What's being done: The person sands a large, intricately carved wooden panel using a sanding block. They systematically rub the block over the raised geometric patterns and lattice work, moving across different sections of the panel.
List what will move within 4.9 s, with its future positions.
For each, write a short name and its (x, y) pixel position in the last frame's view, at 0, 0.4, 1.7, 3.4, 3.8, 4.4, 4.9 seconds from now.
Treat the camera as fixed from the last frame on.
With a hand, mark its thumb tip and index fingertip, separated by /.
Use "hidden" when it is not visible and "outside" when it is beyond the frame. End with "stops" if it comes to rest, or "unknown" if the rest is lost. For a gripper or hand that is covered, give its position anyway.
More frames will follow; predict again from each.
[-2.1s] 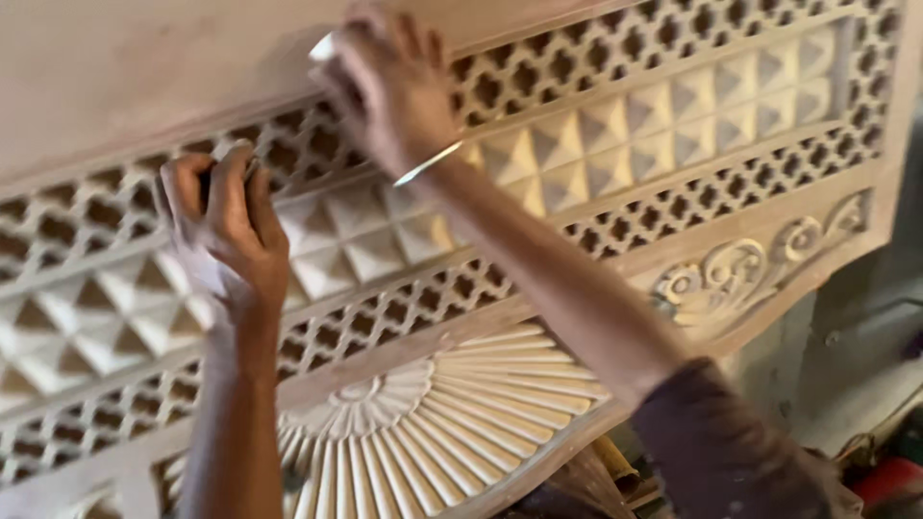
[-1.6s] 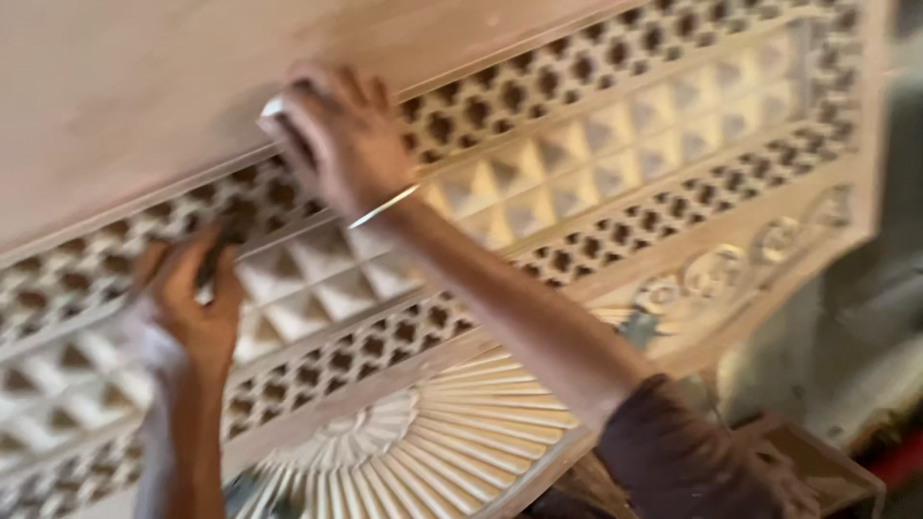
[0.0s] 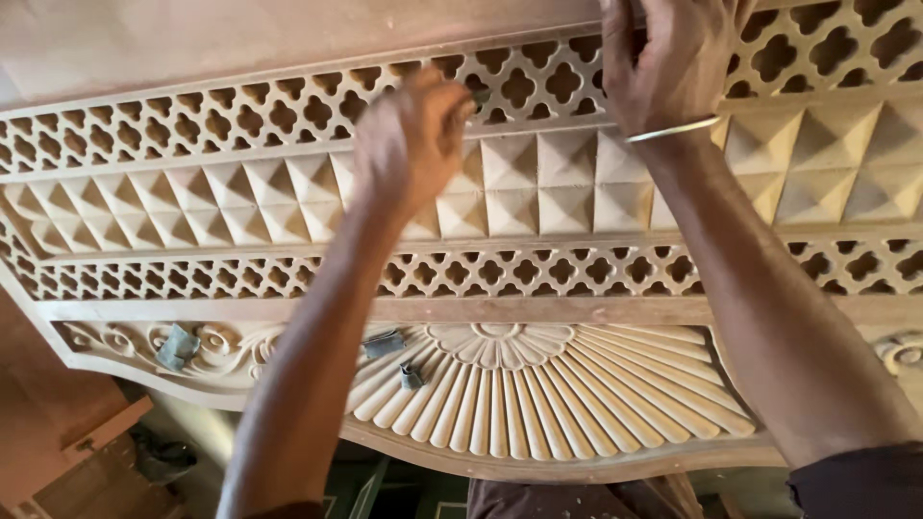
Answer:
folded dark grey sandpaper piece: (466, 104) (479, 91) (443, 102) (481, 164) (488, 138) (499, 96) (512, 97)
left hand: (452, 97)/(457, 89) (464, 117)/(465, 105) (455, 91)/(462, 83) (463, 177)/(450, 126) (491, 173)/(487, 149) (481, 114)/(477, 79) (448, 118)/(439, 110)
right hand: outside/(623, 15) outside (510, 3)/outside (502, 179)/(498, 159) (426, 93)/(425, 80) (505, 120)/(502, 99) (531, 113)/(524, 93)

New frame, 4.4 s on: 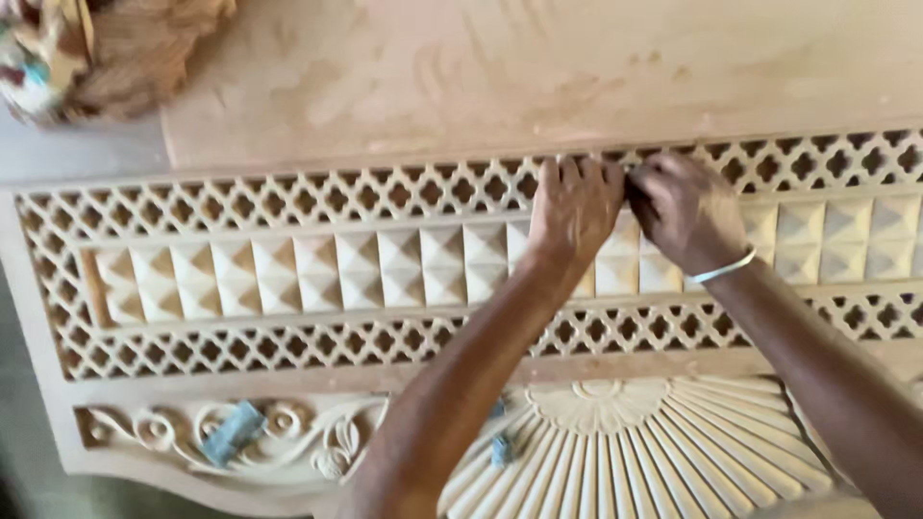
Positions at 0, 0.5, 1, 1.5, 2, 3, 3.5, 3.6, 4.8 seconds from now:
folded dark grey sandpaper piece: (630, 183) (645, 183) (628, 177) (605, 176) (596, 183) (639, 178) (619, 181) (608, 174) (560, 165)
left hand: (607, 197)/(604, 172) (588, 198)/(580, 192) (597, 215)/(589, 171) (542, 162)/(533, 132) (548, 156)/(525, 117) (546, 163)/(528, 120) (552, 167)/(530, 121) (558, 166)/(531, 122) (530, 172)/(517, 128)
right hand: (640, 198)/(640, 183) (658, 194)/(658, 179) (636, 177)/(641, 168) (613, 176)/(620, 175) (600, 170)/(604, 176) (614, 173)/(622, 181) (612, 173)/(620, 184) (616, 172)/(627, 184) (569, 162)/(562, 148)

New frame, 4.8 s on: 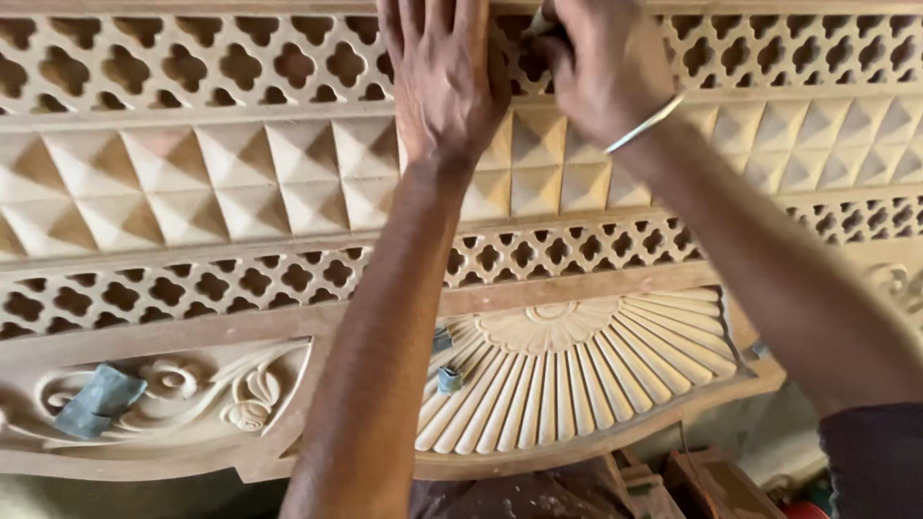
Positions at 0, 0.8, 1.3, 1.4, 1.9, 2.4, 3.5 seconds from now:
folded dark grey sandpaper piece: (539, 32) (551, 61) hidden hidden hidden hidden (665, 210)
left hand: (486, 42)/outside (479, 91)/(497, 46) (511, 103)/(504, 63) (505, 93)/(500, 58) (493, 91)/(497, 74) (494, 109)/(491, 82) (668, 223)/(653, 202)
right hand: (552, 26)/(547, 2) (573, 53)/(556, 54) (552, 58)/(542, 56) (538, 62)/(530, 54) (537, 67)/(539, 55) (551, 44)/(548, 7) (682, 213)/(673, 195)

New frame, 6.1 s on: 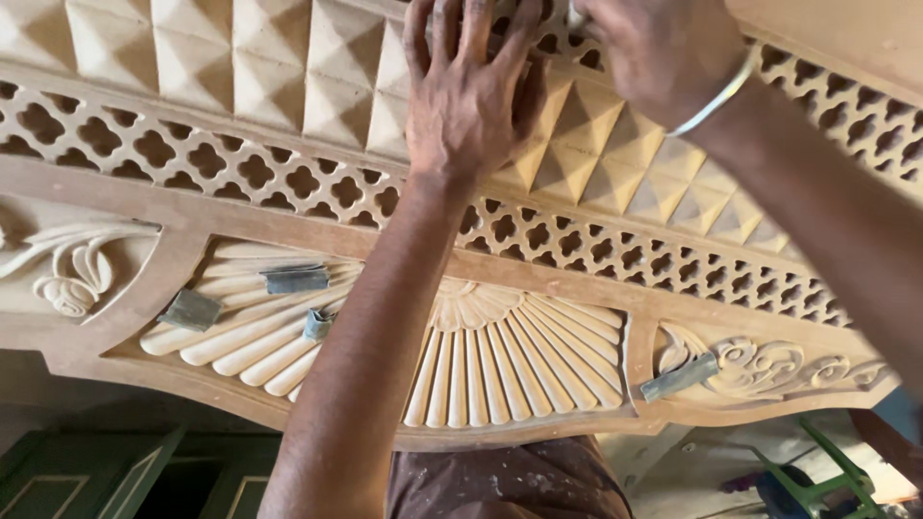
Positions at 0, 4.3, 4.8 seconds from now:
left hand: (530, 60)/outside (571, 102)/(578, 15) (568, 81)/outside

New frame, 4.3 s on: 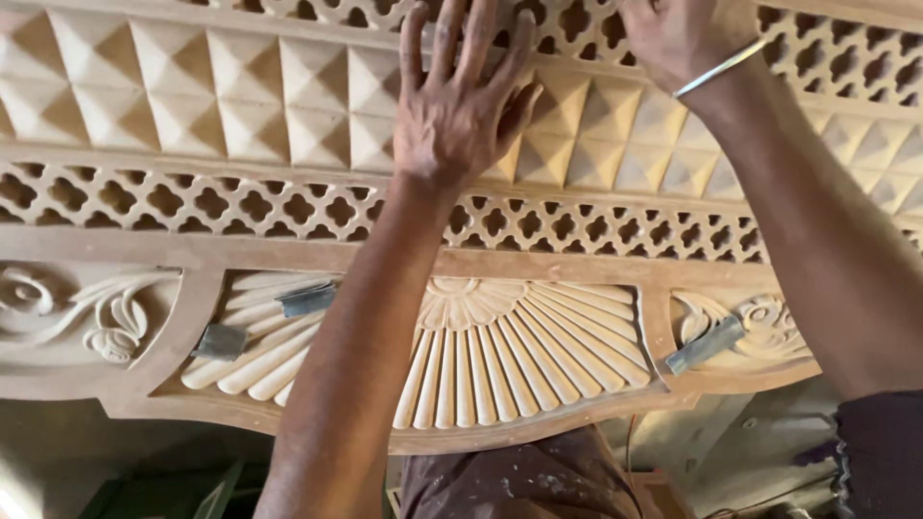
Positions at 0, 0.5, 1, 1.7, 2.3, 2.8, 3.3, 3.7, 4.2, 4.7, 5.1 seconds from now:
folded dark grey sandpaper piece: hidden hidden (574, 8) outside outside outside outside outside outside outside (695, 17)
left hand: (540, 92)/(531, 10) (533, 73)/outside (529, 89)/(530, 0) (530, 71)/outside (582, 35)/outside (614, 61)/outside (616, 61)/outside (616, 66)/outside (616, 60)/outside stops

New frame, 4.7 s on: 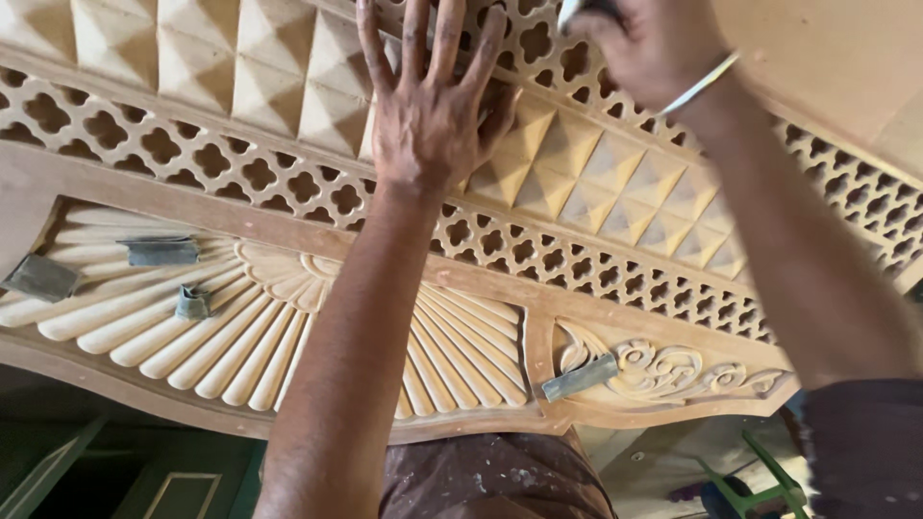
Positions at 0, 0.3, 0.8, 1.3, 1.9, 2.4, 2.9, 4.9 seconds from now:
folded dark grey sandpaper piece: (588, 12) (595, 72) (582, 66) (609, 71) (637, 76) (648, 87) (642, 84) (612, 84)
left hand: (519, 93)/(496, 3) (518, 93)/(494, 5) (521, 94)/(497, 3) (567, 135)/(577, 61) (573, 122)/(582, 54) (568, 116)/(574, 62) (571, 121)/(580, 53) (560, 130)/(567, 63)
right hand: (572, 29)/(573, 26) (587, 64)/(609, 62) (581, 57)/(604, 49) (651, 60)/(660, 56) (626, 72)/(645, 65) (621, 78)/(649, 68) (619, 78)/(651, 66) (631, 80)/(625, 69)

